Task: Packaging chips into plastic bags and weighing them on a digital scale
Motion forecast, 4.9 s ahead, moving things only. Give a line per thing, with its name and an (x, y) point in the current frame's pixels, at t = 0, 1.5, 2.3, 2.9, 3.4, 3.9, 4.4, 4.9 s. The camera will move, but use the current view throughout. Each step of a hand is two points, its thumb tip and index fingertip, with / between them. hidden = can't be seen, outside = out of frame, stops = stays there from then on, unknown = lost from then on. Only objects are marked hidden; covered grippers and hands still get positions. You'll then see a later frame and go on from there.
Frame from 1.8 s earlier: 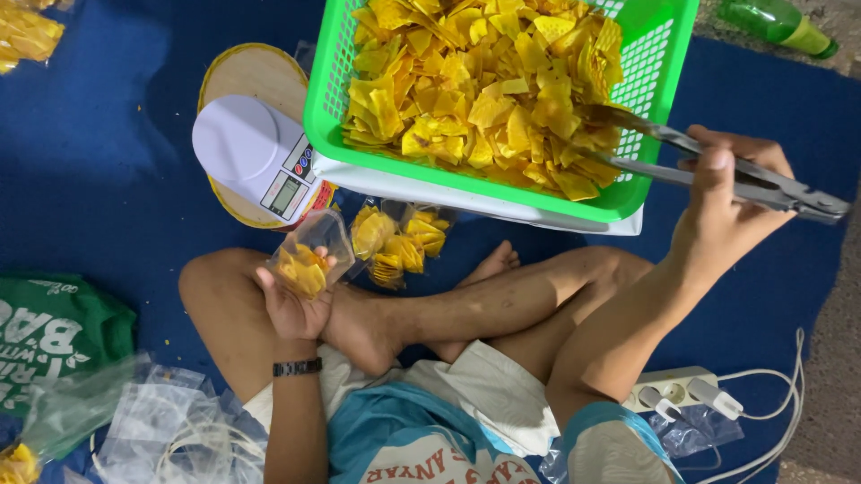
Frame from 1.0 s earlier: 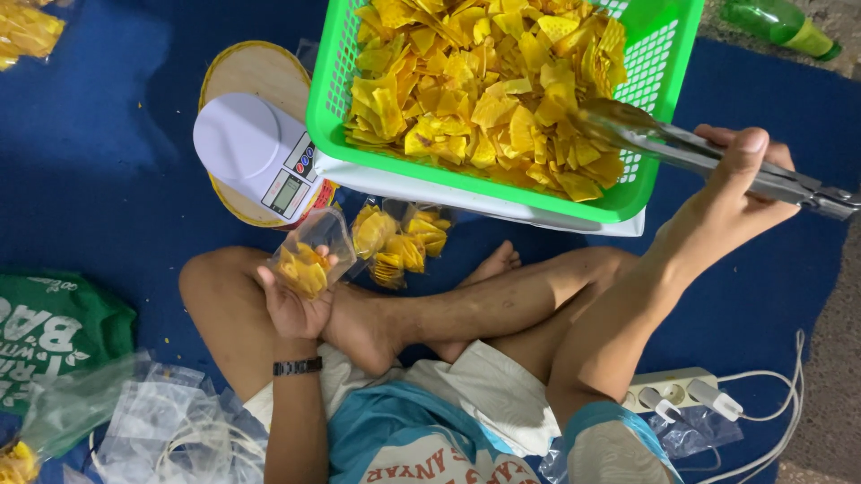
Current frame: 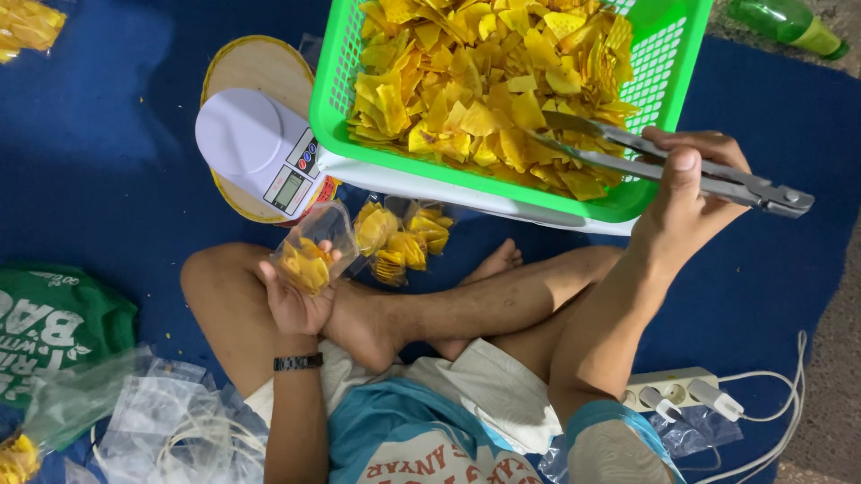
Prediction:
metal tongs: (673, 161) (672, 189) (611, 191) (475, 216) (416, 232) (380, 247) (381, 255) (385, 246)
small clear bag of chips: (312, 255) (311, 254) (320, 253) (342, 257) (351, 265) (340, 274) (348, 274) (338, 269)
small bunch of yellow chips: hidden hidden (476, 186) (360, 245) (325, 268) (304, 279) hidden hidden
left hand: (264, 265)/(297, 233) (264, 264)/(301, 234) (278, 275)/(291, 233) (301, 288)/(322, 246) (320, 289)/(323, 250) (299, 309)/(325, 245) (348, 288)/(321, 261) (321, 300)/(322, 247)
right hand: (686, 150)/(672, 149) (653, 170)/(653, 163) (711, 191)/(670, 182) (462, 198)/(510, 177) (390, 221)/(427, 183) (357, 247)/(367, 238) (358, 258)/(369, 247) (361, 245)/(373, 225)

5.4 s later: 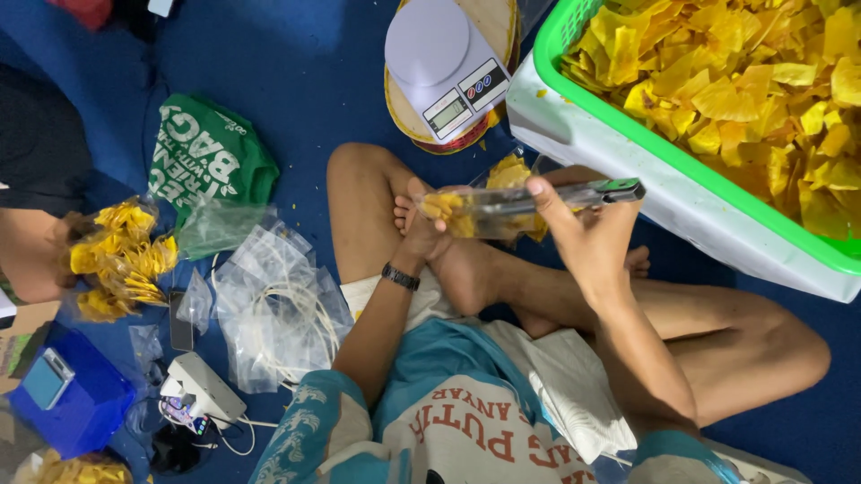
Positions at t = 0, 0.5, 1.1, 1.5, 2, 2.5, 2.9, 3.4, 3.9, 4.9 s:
metal tongs: (545, 200) (546, 192) (581, 195) (830, 295) (855, 179) (840, 178) (838, 180) outside outside outside
small clear bag of chips: (461, 212) (465, 215) (468, 203) (446, 191) (425, 128) (426, 41) stops
left hand: (454, 227)/(459, 204) (453, 234)/(470, 186) (488, 217)/(494, 169) (441, 205)/(438, 184) (423, 136)/(410, 119) (417, 31)/(397, 39) (378, 105)/(352, 89) (370, 143)/(349, 139) (360, 150)/(368, 143) (391, 158)/(365, 140)
right hand: (529, 184)/(538, 186) (527, 174)/(545, 174) (549, 189)/(565, 181) (803, 298)/(780, 224) outside outside (759, 192)/outside (755, 193)/outside (757, 195)/outside (766, 175)/outside

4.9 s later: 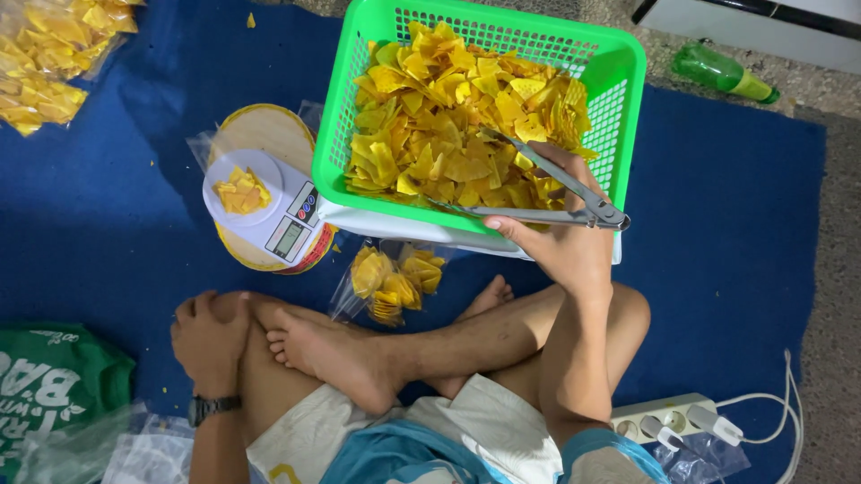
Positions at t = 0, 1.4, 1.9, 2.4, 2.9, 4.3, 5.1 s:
left hand: (244, 299)/(212, 293) (278, 307)/(273, 318) (276, 310)/(269, 322) (279, 311)/(269, 328) (280, 313)/(268, 330) (279, 306)/(272, 322) (282, 307)/(267, 328)

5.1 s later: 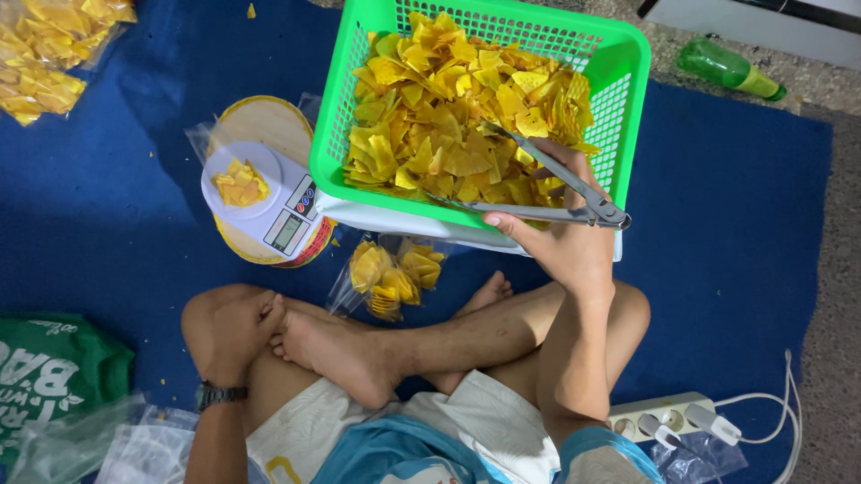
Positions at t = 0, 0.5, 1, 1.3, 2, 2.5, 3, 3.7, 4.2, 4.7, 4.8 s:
left hand: (281, 300)/(266, 320) (280, 300)/(271, 317) (283, 298)/(260, 324) (289, 298)/(271, 318) (278, 295)/(272, 305) (278, 296)/(268, 312) (283, 299)/(270, 314) (281, 291)/(279, 305) (262, 296)/(267, 317) (201, 246)/(195, 247) (192, 235)/(186, 241)

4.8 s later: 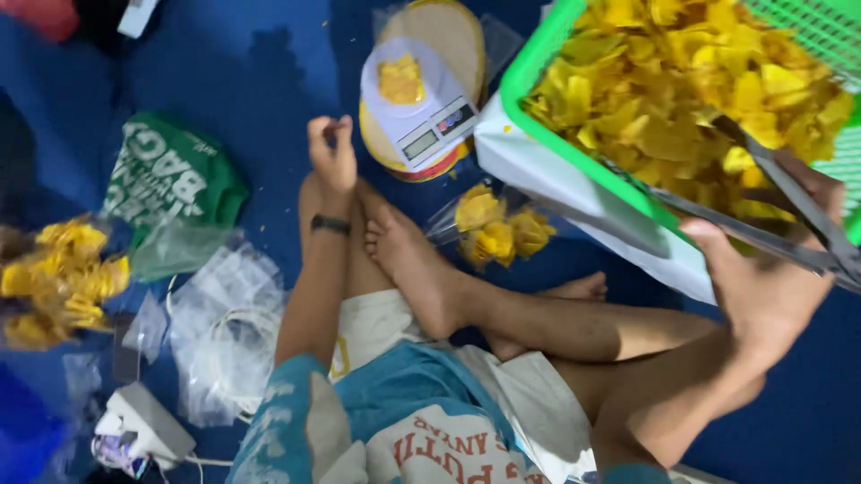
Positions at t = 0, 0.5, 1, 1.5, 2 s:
metal tongs: (760, 212) (697, 208) (696, 212) (707, 207) (709, 204)
small clear bag of chips: (400, 75) (387, 89) (391, 126) (556, 261) (570, 260)
left hand: (343, 121)/(335, 123) (388, 77)/(343, 66) (416, 146)/(373, 92) (561, 296)/(568, 234) (579, 289)/(590, 234)
right hand: (680, 224)/(774, 162) (659, 229)/(725, 167) (646, 224)/(736, 171) (655, 224)/(744, 179) (649, 217)/(743, 173)

